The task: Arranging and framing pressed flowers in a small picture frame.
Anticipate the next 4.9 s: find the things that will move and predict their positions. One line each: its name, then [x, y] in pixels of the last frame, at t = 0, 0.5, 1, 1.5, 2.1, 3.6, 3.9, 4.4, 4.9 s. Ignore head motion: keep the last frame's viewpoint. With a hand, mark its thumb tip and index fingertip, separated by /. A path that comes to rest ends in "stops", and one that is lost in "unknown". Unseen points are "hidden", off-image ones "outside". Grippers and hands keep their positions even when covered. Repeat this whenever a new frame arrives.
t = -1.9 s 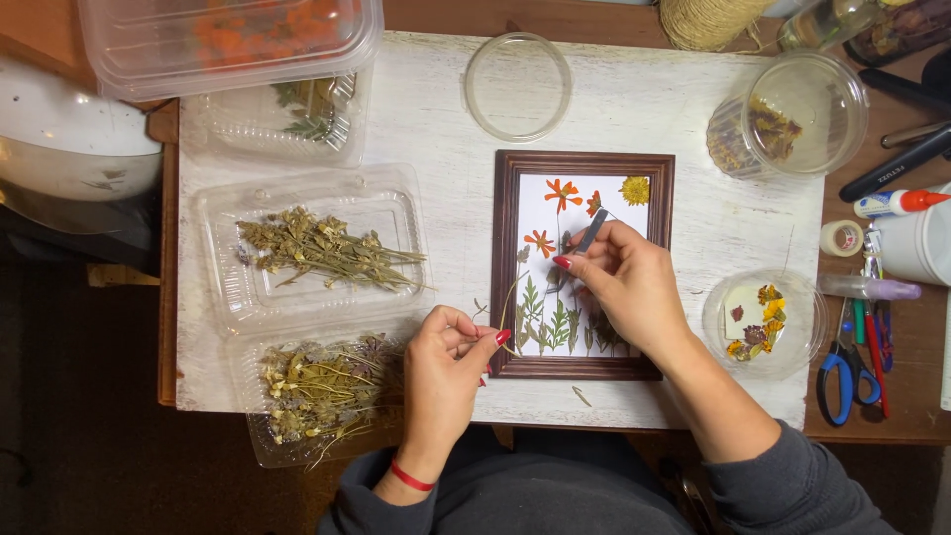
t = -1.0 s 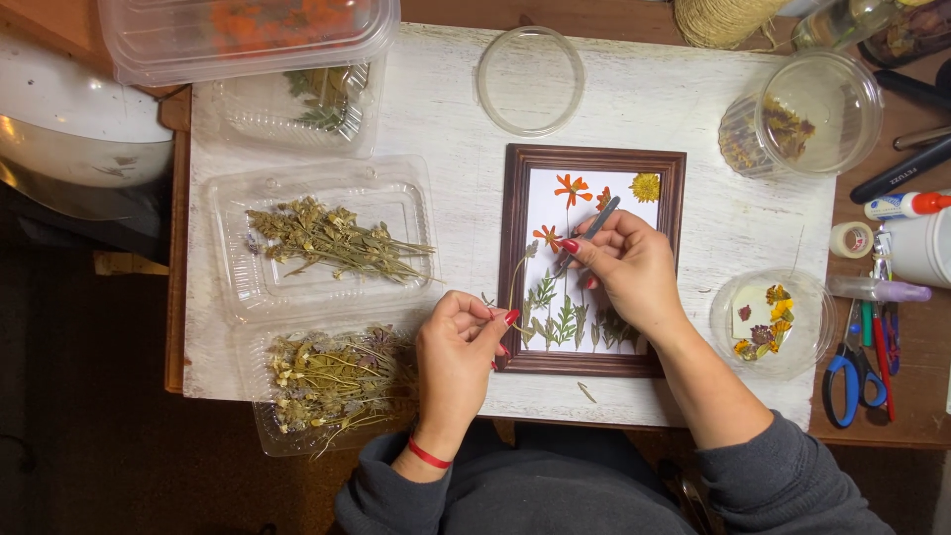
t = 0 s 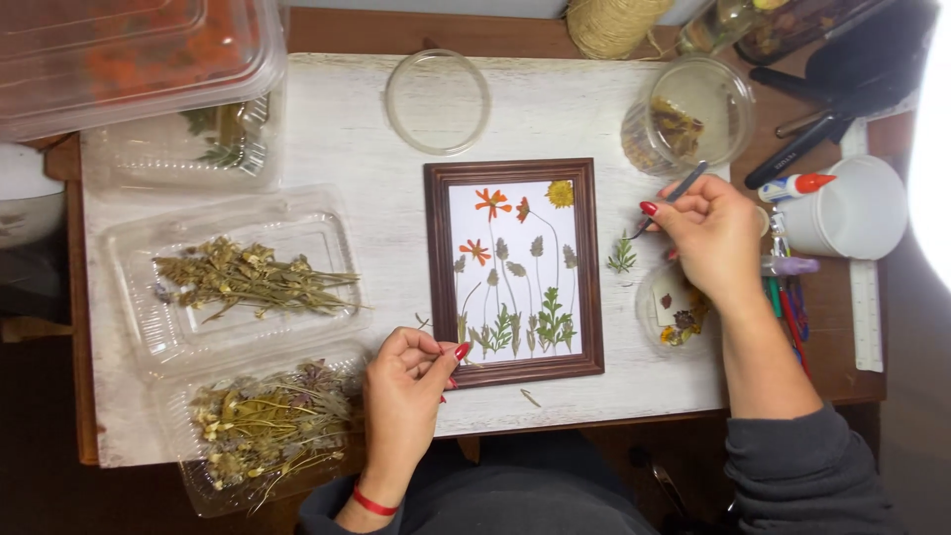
curved metal tweezers: [667, 199] [632, 229] [509, 284] [522, 278] [678, 206] [654, 221] stops
thin curved dried stem: [464, 354] [470, 358] [468, 341] [464, 340] [512, 372] hidden hidden [654, 381] [671, 413]
purple thread snips: [798, 308] [798, 308] [798, 308] [798, 308] [798, 308] [790, 289] [892, 349] [676, 450] [690, 461]
left hand: [453, 353]/[438, 354] [460, 351]/[443, 354] [461, 345]/[446, 349] [450, 354]/[444, 331] [502, 363]/[503, 340] [440, 362]/[426, 340] [478, 347]/[460, 324] [620, 379]/[601, 362] [646, 403]/[632, 387]
right hand: [653, 205]/[664, 196] [604, 245]/[615, 234] [504, 291]/[506, 283] [514, 284]/[517, 279] [669, 220]/[686, 211] [783, 300]/[791, 296] [861, 367]/[864, 348] [668, 441]/[626, 424] [670, 446]/[644, 433]

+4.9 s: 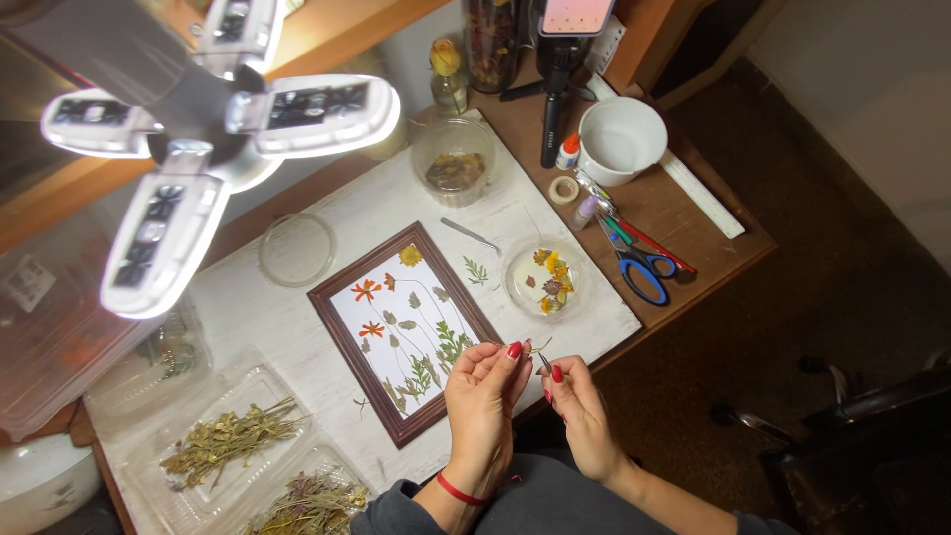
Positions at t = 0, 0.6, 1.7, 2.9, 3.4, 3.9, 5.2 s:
thin curved dried stem: [532, 349] [530, 356] [521, 395] [404, 383] [396, 362] [390, 360] [393, 351]
purple thread snips: [551, 373] [565, 382] [673, 243] [664, 251] stops
left hand: [506, 351]/[498, 347] [535, 362]/[525, 356] [511, 389]/[487, 386] [404, 413]/[388, 420] [406, 415]/[393, 399] [439, 407]/[399, 376] [440, 411]/[387, 381]
right hand: [556, 376]/[541, 379] [572, 381]/[564, 388] [670, 255]/[682, 235] [402, 358]/[411, 357] [389, 334]/[399, 334] [385, 338]/[397, 333] [498, 234]/[506, 220]

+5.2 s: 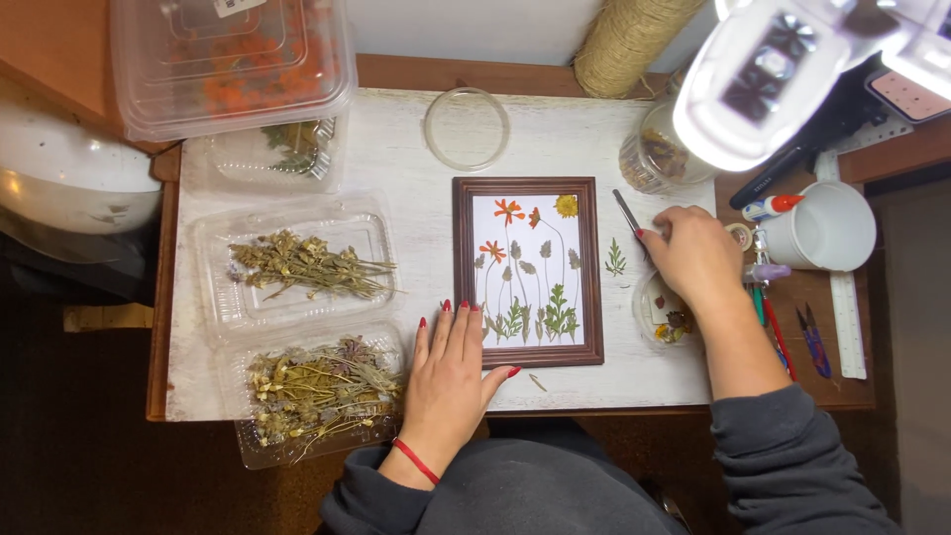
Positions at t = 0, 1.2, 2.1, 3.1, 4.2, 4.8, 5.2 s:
curved metal tweezers: [632, 221] [618, 227] [522, 208] [506, 206] [504, 211] [502, 210] [534, 196]
left hand: [512, 368]/[472, 310] [506, 352]/[476, 299] [511, 352]/[480, 294] [514, 349]/[477, 286] [522, 343]/[477, 281] stops
right hand: [648, 234]/[659, 225] [634, 236]/[637, 222] [529, 215]/[531, 213] [507, 213]/[510, 210] [504, 217]/[507, 217] [503, 219]/[505, 215] [538, 208]/[538, 204]

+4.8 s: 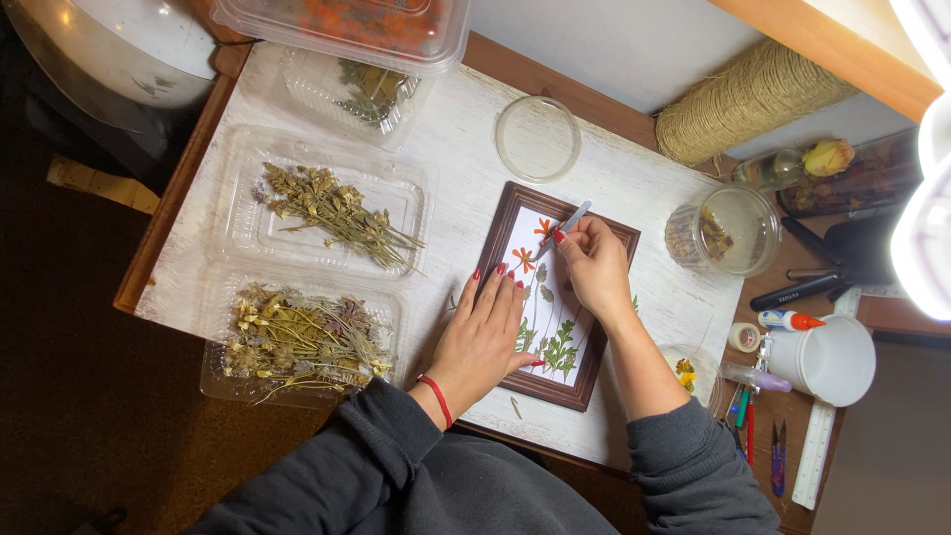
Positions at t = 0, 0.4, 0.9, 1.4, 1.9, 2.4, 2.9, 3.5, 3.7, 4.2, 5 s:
curved metal tweezers: [563, 229] [599, 228] [753, 345] [715, 308] [687, 292] [686, 289] [684, 298] [677, 294] [682, 302] [626, 328] [587, 455]
green fern-like pressed leaf: [648, 319] [648, 319] [648, 319] [648, 319] [648, 319] [648, 319] [648, 319] [641, 322] [635, 327] [564, 363] [558, 363]
left hand: [537, 363]/[516, 286] [543, 363]/[519, 290] [459, 354]/[466, 321] [452, 364]/[465, 342] [457, 373]/[462, 352] [473, 378]/[479, 357] [508, 395]/[509, 373] [503, 396]/[501, 377] [524, 384]/[530, 370] [549, 342]/[571, 336] [547, 348]/[563, 333]
right hand: [562, 238]/[564, 235] [598, 241]/[600, 237] [738, 358]/[744, 349] [709, 318]/[717, 314] [683, 306]/[690, 302] [682, 300]/[688, 295] [683, 307]/[691, 302] [676, 305]/[680, 304] [677, 316]/[676, 313] [619, 345]/[619, 338] [592, 453]/[587, 444]

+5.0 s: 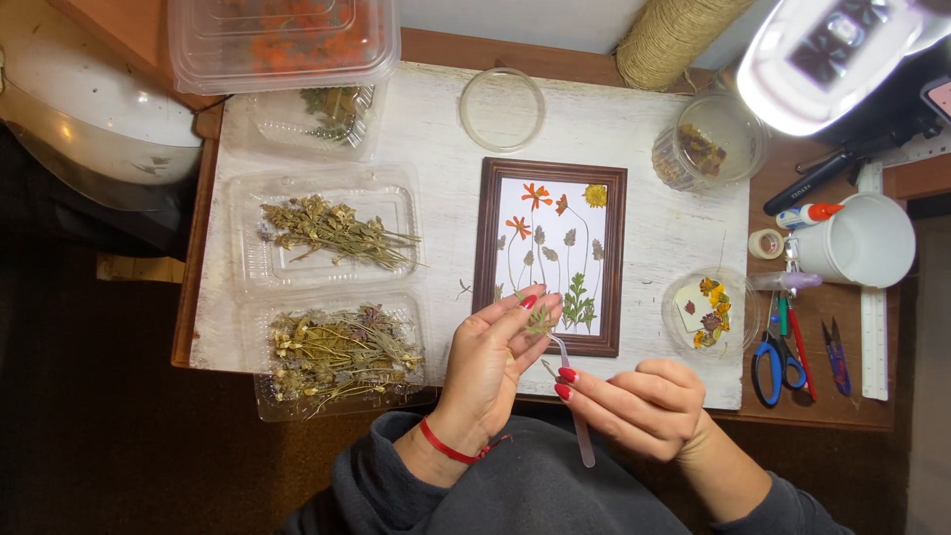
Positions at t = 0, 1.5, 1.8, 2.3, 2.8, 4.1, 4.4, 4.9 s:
curved metal tweezers: [574, 398] [592, 319] [585, 323] [594, 284] [557, 287] [547, 247] stops
green fern-like pressed leaf: [538, 320] [522, 284] [513, 285] [517, 311] [522, 312] [513, 272] stops
left hand: [523, 307]/[541, 289] [498, 297]/[515, 278] [519, 301]/[519, 287] [514, 328]/[514, 312] [515, 336]/[513, 309] [520, 340]/[516, 295] [528, 349]/[518, 292] [528, 349]/[515, 291]
right hand: [580, 395]/[569, 388] [583, 319]/[584, 315] [577, 325]/[576, 319] [590, 297]/[586, 279] [552, 303]/[552, 296] [540, 256]/[545, 251] stops

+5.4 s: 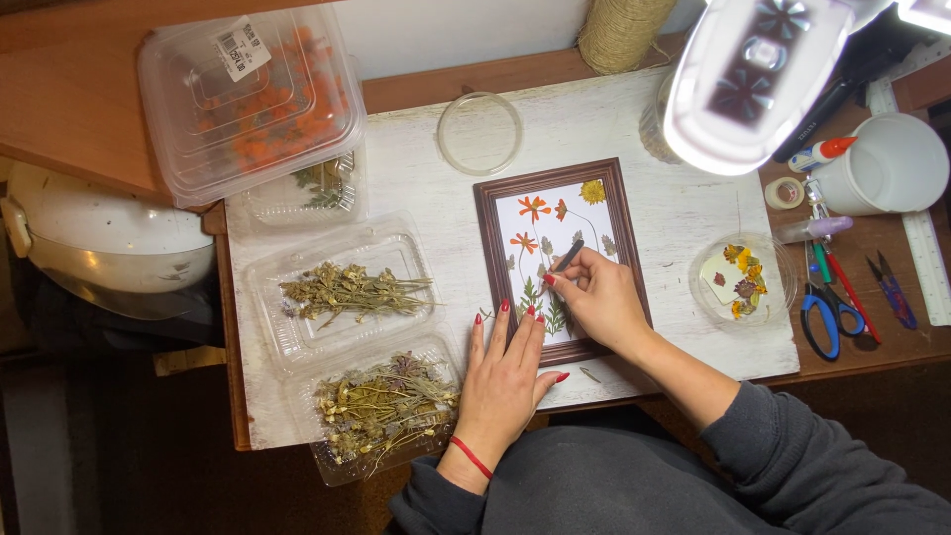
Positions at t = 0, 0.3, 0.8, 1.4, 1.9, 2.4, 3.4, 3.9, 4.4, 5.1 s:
curved metal tweezers: [559, 267] [560, 267] [614, 255] [757, 219] [677, 253] [630, 239] [549, 241] [559, 253] [551, 273] [550, 275]
left hand: [564, 375]/[536, 318] [565, 374]/[536, 319] [569, 383]/[536, 322] [525, 387]/[499, 340] [544, 395]/[520, 344] [530, 393]/[503, 346] [556, 368]/[534, 319] [542, 382]/[526, 343] [541, 396]/[528, 365] [556, 398]/[534, 350]
right hand: [553, 279]/[560, 274] [555, 281]/[565, 275] [607, 271]/[607, 260] [748, 227]/[749, 216] [672, 264]/[670, 254] [623, 251]/[622, 248] [546, 254]/[550, 250] [557, 263]/[563, 265] [551, 283]/[556, 281] [548, 285]/[556, 283]

